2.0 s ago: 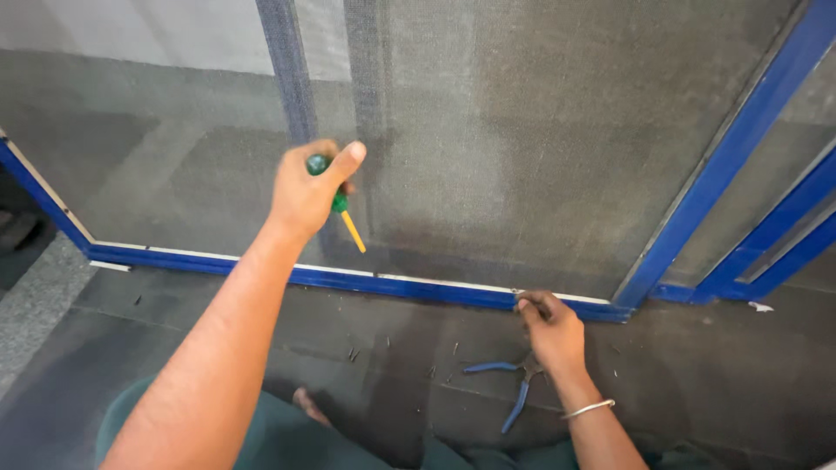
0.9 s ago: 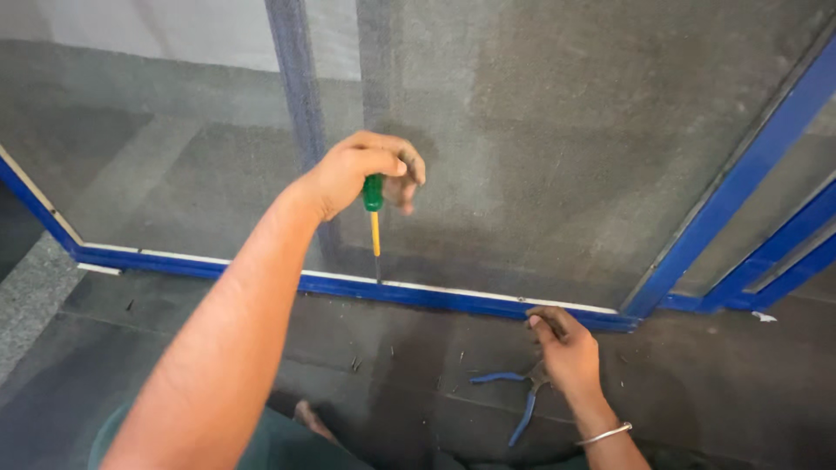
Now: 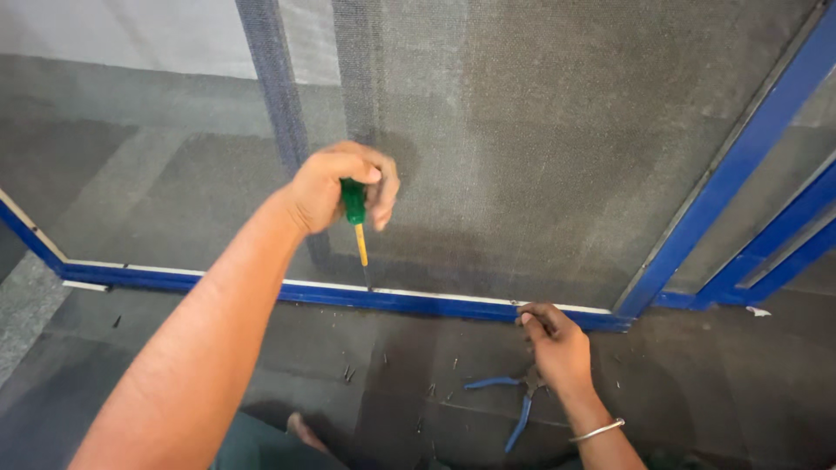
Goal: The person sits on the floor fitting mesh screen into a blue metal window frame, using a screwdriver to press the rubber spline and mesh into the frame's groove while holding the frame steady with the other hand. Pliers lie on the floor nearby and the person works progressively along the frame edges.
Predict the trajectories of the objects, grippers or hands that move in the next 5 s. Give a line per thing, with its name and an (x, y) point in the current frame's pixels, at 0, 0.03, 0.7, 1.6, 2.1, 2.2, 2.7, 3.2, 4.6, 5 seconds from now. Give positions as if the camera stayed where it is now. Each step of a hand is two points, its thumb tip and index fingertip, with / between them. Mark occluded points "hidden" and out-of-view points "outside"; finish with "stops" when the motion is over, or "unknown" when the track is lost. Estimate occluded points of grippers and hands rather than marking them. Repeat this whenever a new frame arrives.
green-handled screwdriver with yellow shaft: (358, 225) (362, 226) (372, 238) (357, 219) (360, 212) (354, 208) (344, 208) (192, 209) (365, 326) (418, 339)
blue window frame with mesh screen: (385, 146) (386, 147) (383, 148) (339, 148) (339, 148) (339, 148) (339, 148) (351, 146) (449, 144) (527, 161)
left hand: (373, 180)/(377, 200) (379, 182)/(377, 205) (390, 193)/(411, 190) (352, 171)/(336, 168) (358, 198)/(326, 157) (339, 206)/(332, 165) (361, 188)/(357, 180) (206, 167)/(204, 174) (413, 334)/(423, 314) (470, 360)/(484, 335)
right hand: (526, 317)/(521, 311) (526, 316)/(521, 310) (529, 316)/(523, 311) (362, 232)/(371, 207) (384, 232)/(390, 216) (384, 230)/(387, 203) (404, 244)/(405, 234) (383, 288)/(402, 297) outside outside

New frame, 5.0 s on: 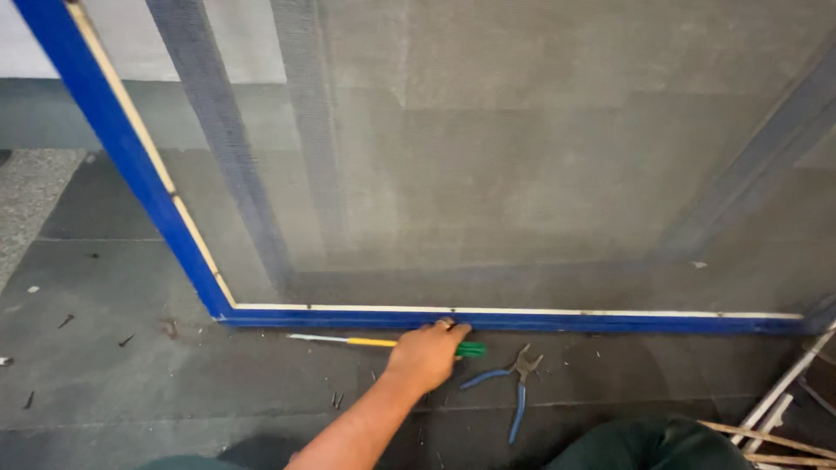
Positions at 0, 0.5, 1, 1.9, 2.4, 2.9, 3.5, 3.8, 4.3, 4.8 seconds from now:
green-handled screwdriver with yellow shaft: (398, 345) (423, 295) (442, 286) (489, 256) (485, 241) (513, 244) (500, 245) (465, 235) (490, 256) (496, 246)
blue window frame with mesh screen: (490, 150) (495, 169) (492, 184) (493, 193) (496, 184) (501, 192) (496, 184) (502, 186) (499, 184) (498, 180)
left hand: (455, 356)/(464, 328) (452, 293)/(442, 295) (459, 244)/(446, 275) (526, 208)/(489, 223) (516, 179)/(500, 202) (557, 175)/(532, 200) (525, 168)/(538, 199) (453, 145)/(454, 175) (498, 183)/(515, 199) (493, 143)/(501, 178)
right hand: (772, 183)/(797, 169) (507, 329)/(510, 312) (492, 353)/(506, 351) (485, 350)/(501, 348) stops

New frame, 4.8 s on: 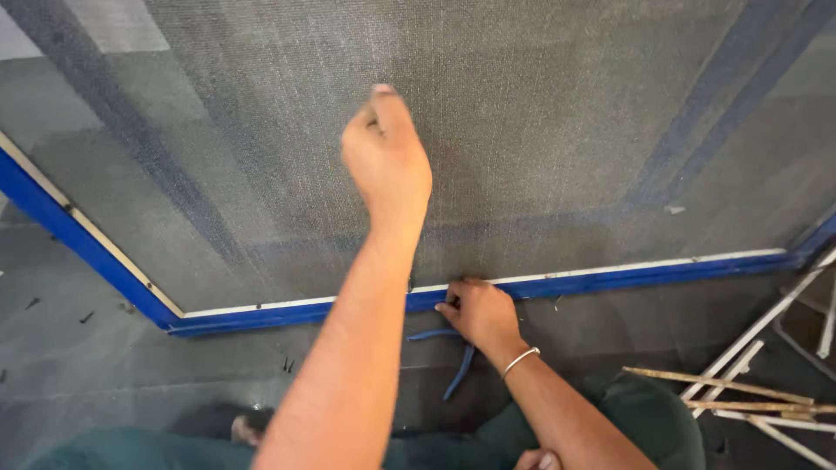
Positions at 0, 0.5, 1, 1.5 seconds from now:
green-handled screwdriver with yellow shaft: (401, 203) (413, 193) (428, 224) (370, 218)
blue window frame with mesh screen: (444, 133) (444, 139) (446, 115) (451, 119)
left hand: (389, 90)/(406, 129) (437, 98)/(407, 140) (473, 153)/(456, 190) (348, 109)/(364, 148)

